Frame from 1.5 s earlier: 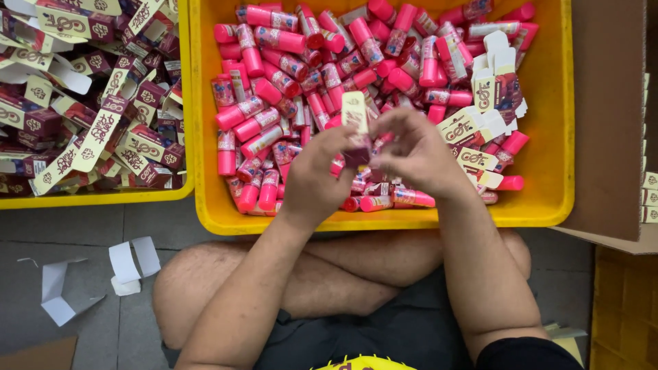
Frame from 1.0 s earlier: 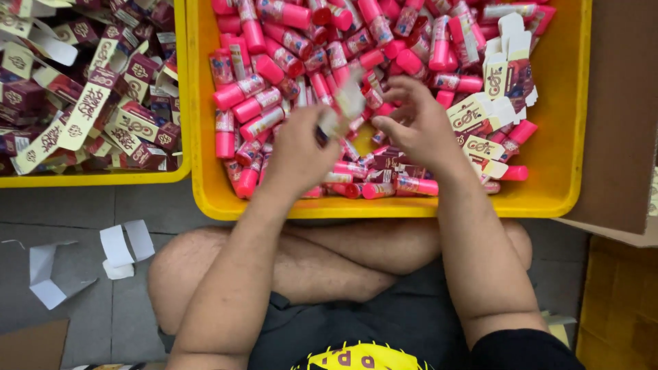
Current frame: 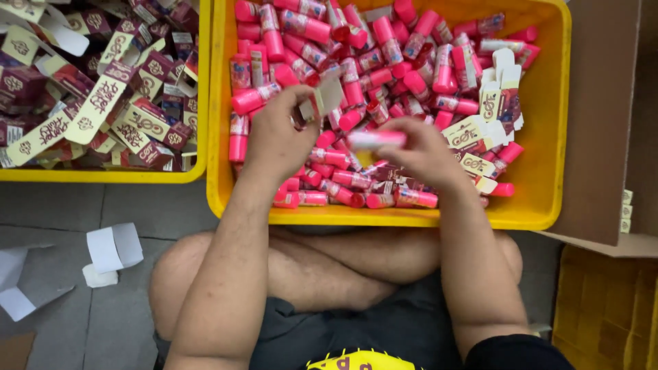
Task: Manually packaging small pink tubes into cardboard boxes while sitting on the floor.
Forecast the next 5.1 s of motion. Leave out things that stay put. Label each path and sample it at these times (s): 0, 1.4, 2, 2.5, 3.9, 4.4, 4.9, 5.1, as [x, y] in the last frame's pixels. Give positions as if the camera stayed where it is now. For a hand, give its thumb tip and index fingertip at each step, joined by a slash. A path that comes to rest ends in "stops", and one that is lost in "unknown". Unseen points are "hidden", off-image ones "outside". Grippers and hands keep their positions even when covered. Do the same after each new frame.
cream and maroon small box: [319, 103] [383, 140] [384, 138] [451, 140] hidden hidden hidden hidden
left hand: [314, 125]/[312, 97] [388, 161]/[380, 124] [383, 162]/[371, 127] [420, 184]/[399, 123] [406, 186]/[407, 163] [416, 190]/[417, 166] [334, 129]/[330, 120] [91, 102]/[5, 84]
right hand: [371, 162]/[374, 137] [388, 140]/[385, 129] [401, 148]/[400, 140] [446, 152]/[456, 126] unknown

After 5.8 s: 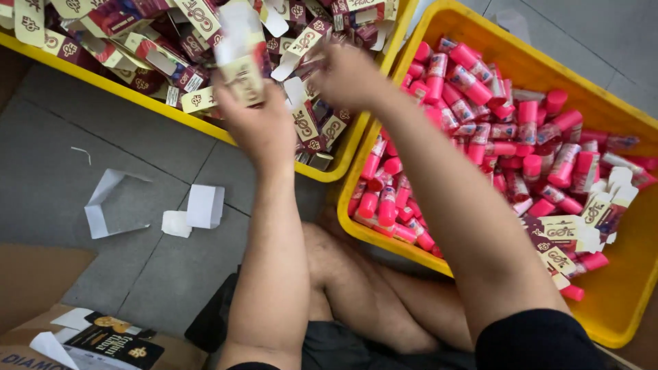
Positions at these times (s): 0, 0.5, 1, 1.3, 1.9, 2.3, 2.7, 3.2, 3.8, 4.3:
bunch of cream and maroon boxes: [243, 64] [274, 78] [528, 155] [536, 207] stops
bunch of cream and maroon boxes: hidden hidden hidden hidden [295, 51] [309, 34] [520, 141] [509, 159] stops
bunch of cream and maroon boxes: hidden hidden hidden hidden hidden hidden hidden [293, 60] [288, 77] [319, 66]
left hand: [269, 86]/[233, 65] [285, 87]/[254, 73] [485, 199]/[465, 130] [288, 83]/[240, 62] [297, 69]/[253, 64] [333, 71]/[318, 55] [474, 166]/[486, 142] [305, 70]/[255, 80] [282, 76]/[248, 102] [312, 69]/[307, 60]
right hand: [317, 95]/[308, 64] [279, 117]/[304, 76] [498, 195]/[579, 130] [391, 129]/[428, 71] [301, 66]/[328, 27] [341, 60]/[335, 21] [539, 157]/[567, 126] [318, 71]/[326, 18] [290, 82]/[311, 68] [334, 74]/[335, 53]

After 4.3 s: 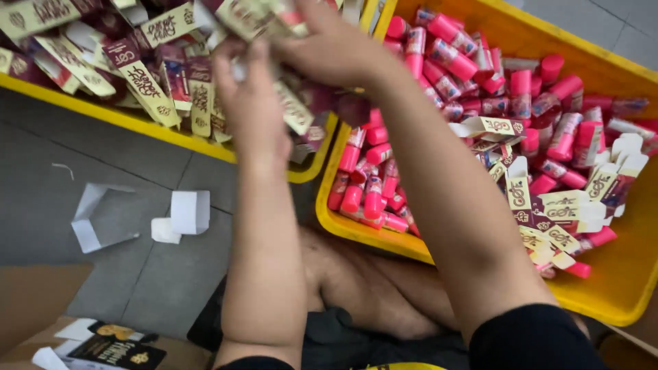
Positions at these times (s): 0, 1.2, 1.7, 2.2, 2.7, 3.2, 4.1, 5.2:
cream and maroon small box: hidden [450, 196] [468, 183] [420, 112] [472, 173] [472, 171] [382, 99] [480, 178]
cream and maroon small box: hidden [534, 154] [534, 154] [534, 154] [526, 177] [507, 169] [404, 89] [511, 170]
pink tube: hidden hidden hidden hidden hidden hidden [411, 177] [553, 203]
left hand: [259, 50]/[255, 41] [446, 188]/[445, 169] [456, 212]/[478, 158] [425, 139]/[407, 97] [458, 199]/[476, 163] [462, 201]/[474, 163] [416, 110]/[399, 101] [493, 196]/[493, 161]
right hand: [287, 54]/[288, 30] [450, 212]/[463, 190] [478, 186]/[491, 180] [429, 203]/[421, 184] [508, 176]/[552, 152] [479, 188]/[537, 140] [416, 187]/[420, 176] [601, 201]/[575, 192]

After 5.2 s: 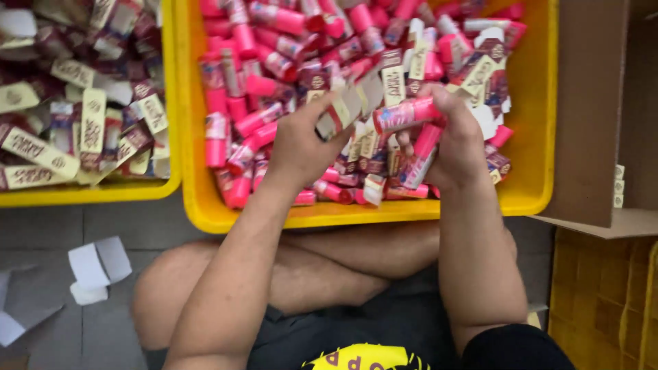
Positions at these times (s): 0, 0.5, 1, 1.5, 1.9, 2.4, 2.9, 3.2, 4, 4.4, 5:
cream and maroon small box: [337, 116] [342, 127] [350, 136] [350, 130] [351, 131] [348, 123] [332, 113] [328, 118] [320, 111] [323, 114] [312, 113]
cream and maroon small box: [364, 98] [369, 106] [373, 114] [378, 122] [378, 121] [383, 113] [369, 133] [365, 136] [366, 142] [366, 131] [368, 129]
pink tube: [407, 114] [401, 112] [390, 124] [360, 126] [360, 126] [355, 119] [333, 108] [329, 110] [318, 102] [321, 98] [309, 99]
pink tube: [421, 156] [439, 121] [417, 130] [433, 109] [411, 109] [387, 113] hidden hidden hidden hidden hidden
left hand: [355, 128]/[341, 95] [354, 144]/[354, 113] [352, 150]/[359, 115] [359, 148]/[359, 116] [361, 147]/[360, 113] [364, 146]/[356, 106] [362, 140]/[349, 115] [358, 150]/[344, 125] [357, 136]/[341, 120] [361, 150]/[339, 121] [353, 146]/[331, 122]
right hand: [439, 96]/[423, 96] [410, 106]/[424, 106] [375, 124]/[400, 122] [445, 107]/[480, 92] [411, 119]/[439, 91] [415, 111]/[407, 97] [380, 132]/[381, 121] [371, 145]/[369, 128] [367, 166]/[364, 129] [376, 142]/[374, 134] [380, 143]/[377, 130]

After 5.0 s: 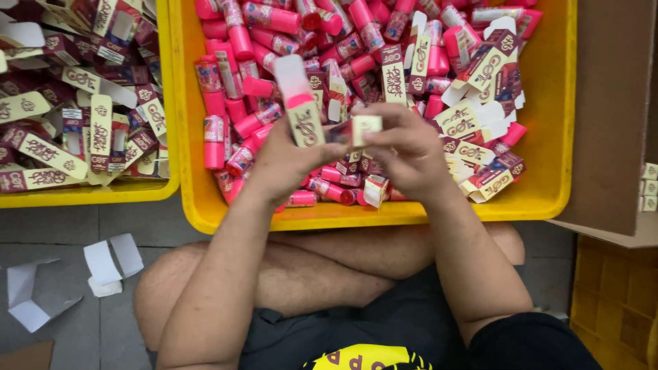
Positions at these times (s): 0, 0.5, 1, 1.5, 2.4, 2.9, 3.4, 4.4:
cream and maroon small box: [303, 115] [345, 154] [343, 161] [346, 155] [363, 172] [470, 203] hidden [628, 147]
cream and maroon small box: [360, 132] [382, 145] [381, 151] [386, 156] [396, 162] [486, 184] hidden [646, 149]
pink tube: [299, 101] [351, 140] hidden hidden hidden hidden hidden hidden
left hand: [345, 148]/[324, 123] [334, 147]/[363, 143] [342, 135]/[356, 152] [368, 193]/[360, 150] [384, 184]/[383, 142] [454, 216]/[463, 159] [472, 216]/[476, 185] [468, 213]/[468, 184]
right hand: [372, 146]/[368, 133] [357, 163]/[350, 136] [353, 165]/[349, 136] [355, 163]/[354, 151] [423, 183]/[387, 147] [485, 223]/[498, 176] unknown

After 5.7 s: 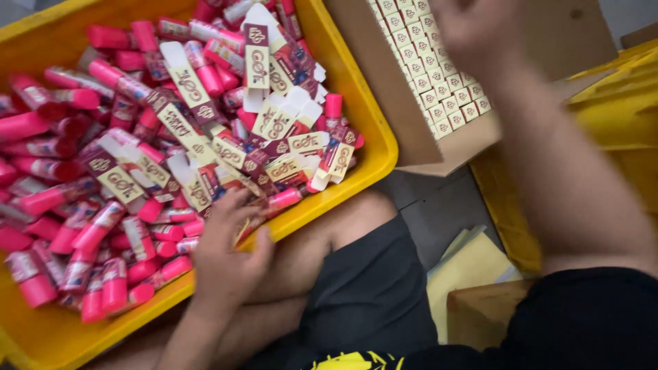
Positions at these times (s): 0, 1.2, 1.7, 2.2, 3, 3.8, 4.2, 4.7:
cream and maroon small box: hidden outside [10, 227] [3, 235] outside outside [84, 241] [106, 248]
cream and maroon small box: hidden [84, 198] [42, 155] [9, 203] outside outside [88, 215] [111, 212]
pink tube: hidden hidden hidden hidden [95, 140] [51, 184] [138, 201] [102, 239]
pink tube: hidden hidden hidden hidden hidden hidden [158, 208] [135, 240]
left hand: [260, 232]/[252, 213] [4, 252]/outside [57, 242]/[11, 220] [50, 240]/outside outside outside [114, 251]/[89, 228] [134, 255]/[113, 228]
right hand: [410, 25]/[401, 10] [51, 190]/[75, 144] [88, 151]/[77, 154] [56, 188]/[50, 202] [103, 183]/[111, 145] [69, 207]/[76, 189] [141, 228]/[124, 192] [106, 259]/[79, 230]

